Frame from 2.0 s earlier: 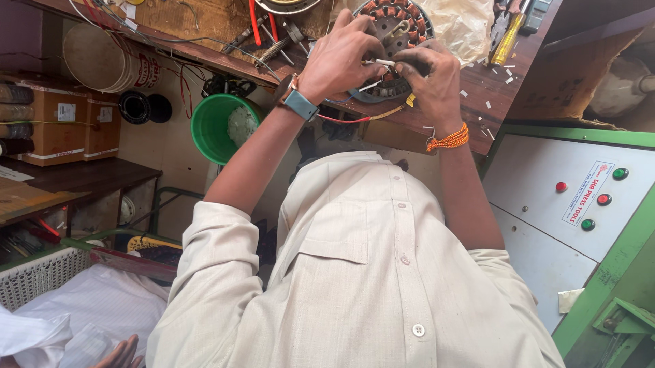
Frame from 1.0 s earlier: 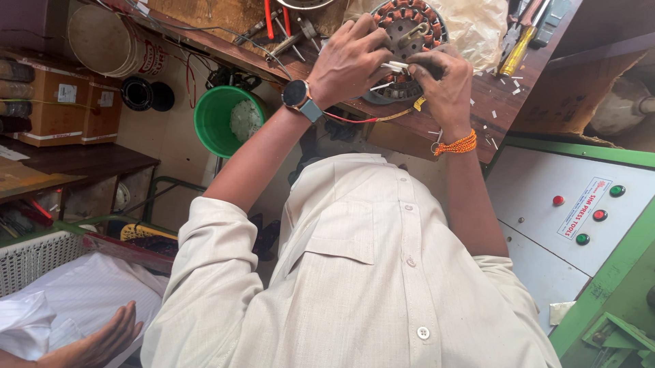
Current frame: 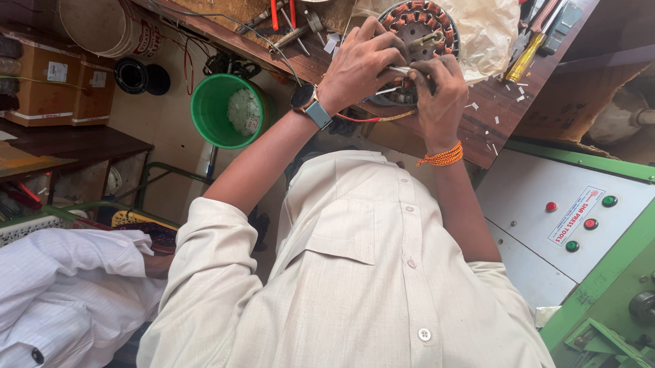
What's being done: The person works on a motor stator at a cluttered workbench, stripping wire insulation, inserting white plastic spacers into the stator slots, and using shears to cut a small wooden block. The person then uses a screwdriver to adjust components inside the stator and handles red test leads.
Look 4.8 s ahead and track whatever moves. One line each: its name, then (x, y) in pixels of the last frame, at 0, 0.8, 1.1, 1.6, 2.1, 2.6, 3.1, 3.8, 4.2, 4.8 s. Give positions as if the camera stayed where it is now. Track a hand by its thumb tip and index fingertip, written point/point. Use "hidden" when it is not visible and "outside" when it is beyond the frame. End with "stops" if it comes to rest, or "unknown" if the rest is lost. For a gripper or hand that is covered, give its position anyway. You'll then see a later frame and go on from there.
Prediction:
motor stator with copper windings: (418, 46) (420, 50) (421, 49) (422, 49) (425, 54) (435, 56) (446, 49) (477, 53) (494, 62) (515, 53)
left hand: (402, 79)/(399, 63) (399, 67)/(400, 57) (403, 73)/(408, 58) (404, 71)/(406, 64) (405, 77)/(410, 71) (409, 75)/(419, 70) (419, 71)/(430, 63) (444, 71)/(456, 64) (466, 85)/(477, 75) (498, 73)/(517, 60)
right hand: (411, 71)/(417, 65) (414, 69)/(420, 62) (415, 70)/(422, 67) (398, 94)/(407, 80) (414, 84)/(420, 79) (425, 86)/(430, 80) (421, 93)/(424, 78) (460, 81)/(470, 74) (476, 96)/(486, 90) (497, 97)/(506, 82)

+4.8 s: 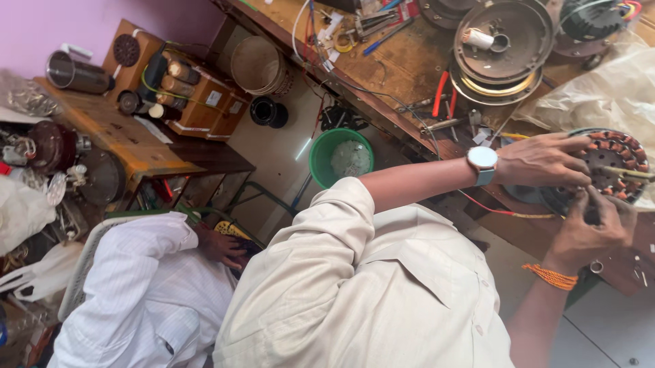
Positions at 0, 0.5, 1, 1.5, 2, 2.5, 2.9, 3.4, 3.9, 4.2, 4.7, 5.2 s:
motor stator with copper windings: (602, 172) (592, 175) (572, 169) (582, 155) (580, 154) (611, 162) (618, 203) (615, 211) (608, 202) (605, 202) (605, 200) (597, 198)
metal bearing puller: (372, 21) (372, 21) (372, 21) (372, 21) (372, 21) (372, 21) (372, 21) (396, 38) (389, 53) stops
clear plastic packet: hidden hidden hidden hidden hidden hidden outside outside outside (377, 15) outside outside
left hand: (579, 187)/(602, 181) (559, 191)/(575, 187) (535, 191)/(542, 183) (551, 172)/(560, 161) (548, 163)/(558, 151) (581, 178)/(603, 170) (451, 131)/(459, 118) (405, 50)/(399, 30) (383, 1)/outside (379, 12)/(372, 1) outside (370, 2)/(370, 1)
right hand: (578, 206)/(590, 195) (582, 209)/(592, 198) (560, 198)/(571, 189) (565, 181)/(574, 172) (565, 173)/(575, 166) (597, 199)/(604, 190) (614, 235)/(624, 226) (608, 241)/(619, 232) (598, 229)/(611, 225) (594, 231)/(607, 226) (590, 227)/(604, 225) (581, 223)/(596, 224)

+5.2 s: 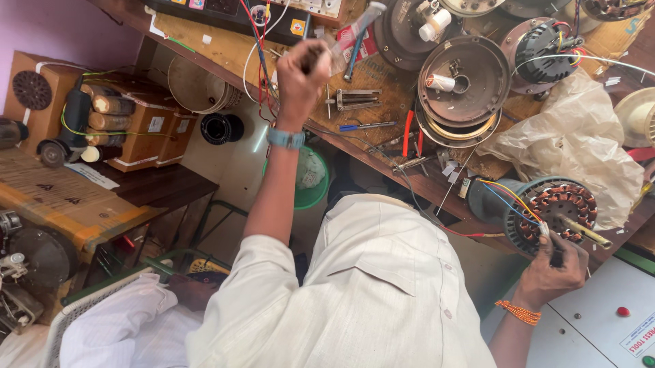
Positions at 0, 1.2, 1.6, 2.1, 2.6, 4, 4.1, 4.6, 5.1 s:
motor stator with copper windings: (550, 215) (535, 209) (523, 210) (523, 206) (525, 207) (526, 206) (526, 206) (532, 206) (533, 205)
clear plastic packet: (350, 36) (341, 64) stops
white cable tie: hidden hidden hidden hidden (596, 352) (496, 234) (495, 232) (520, 214) (523, 218)
left hand: (335, 60)/(333, 57) (499, 225)/(516, 218) (475, 223)/(507, 216) (490, 217)/(502, 213) (489, 220)/(502, 213) (491, 217)/(503, 210) (492, 216)/(503, 210) (494, 220)/(506, 213) (499, 225)/(506, 214)
right hand: (539, 238)/(550, 237) (510, 228)/(523, 225) outside outside (592, 360)/(586, 363) (490, 249)/(496, 254) (490, 246)/(497, 250) (498, 225)/(505, 235) (510, 224)/(518, 225)

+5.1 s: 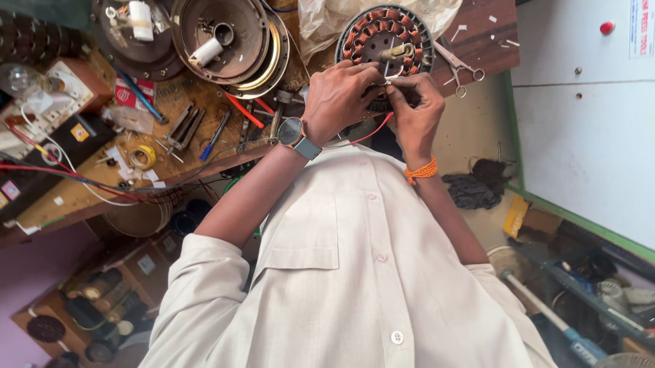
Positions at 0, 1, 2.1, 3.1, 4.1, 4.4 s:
left hand: (380, 97)/(373, 84) (378, 87)/(372, 81) (372, 85)/(372, 78) (372, 91)/(376, 82) (379, 85)/(377, 77) (381, 86)/(378, 83)
right hand: (388, 86)/(394, 80) (407, 42)/(398, 36) (390, 68)/(386, 62) (397, 69)/(386, 65) (388, 74)/(389, 70) (394, 65)/(399, 64)

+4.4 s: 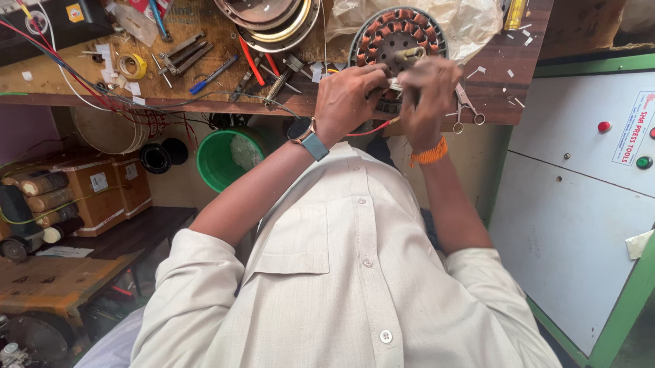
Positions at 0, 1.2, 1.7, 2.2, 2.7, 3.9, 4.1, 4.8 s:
motor stator with copper windings: (398, 56) (401, 62) (399, 61) (398, 57) (398, 57) (395, 54) (389, 61) (380, 59)
left hand: (382, 91)/(381, 86) (379, 98)/(383, 76) (377, 90)/(382, 74) (383, 94)/(393, 70) (382, 80)/(386, 65) (386, 78)/(385, 68) (383, 85)/(383, 73) (370, 76)/(374, 62)
right hand: (401, 75)/(405, 75) (404, 91)/(407, 81) (396, 92)/(405, 77) (393, 95)/(401, 81) (389, 91)/(400, 74) (404, 55)/(405, 65) (461, 56)/(451, 63) (456, 116)/(468, 104)

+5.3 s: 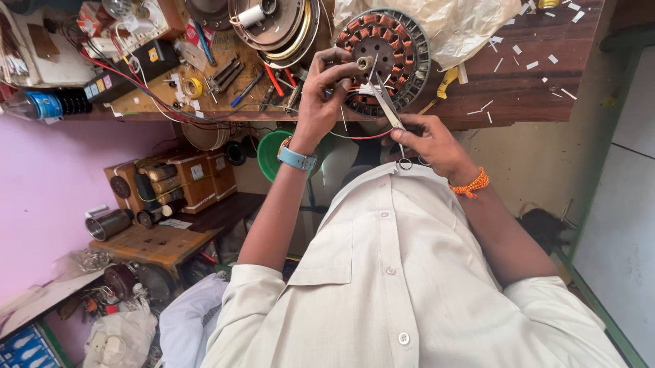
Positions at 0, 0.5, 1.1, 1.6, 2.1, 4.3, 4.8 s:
motor stator with copper windings: (379, 61) (382, 61) (387, 56) (398, 42) (398, 30) hidden (362, 49)
steel scissors: (389, 110) (386, 115) (495, 73) hidden hidden hidden hidden
left hand: (357, 83)/(360, 71) (373, 96)/(369, 73) (354, 77)/(328, 48) (392, 64)/(350, 23) (401, 46)/(351, 29) unknown
right hand: (391, 136)/(380, 126) (395, 131)/(382, 131) (484, 92)/(485, 80) (408, 57)/(443, 1) (397, 59)/outside unknown

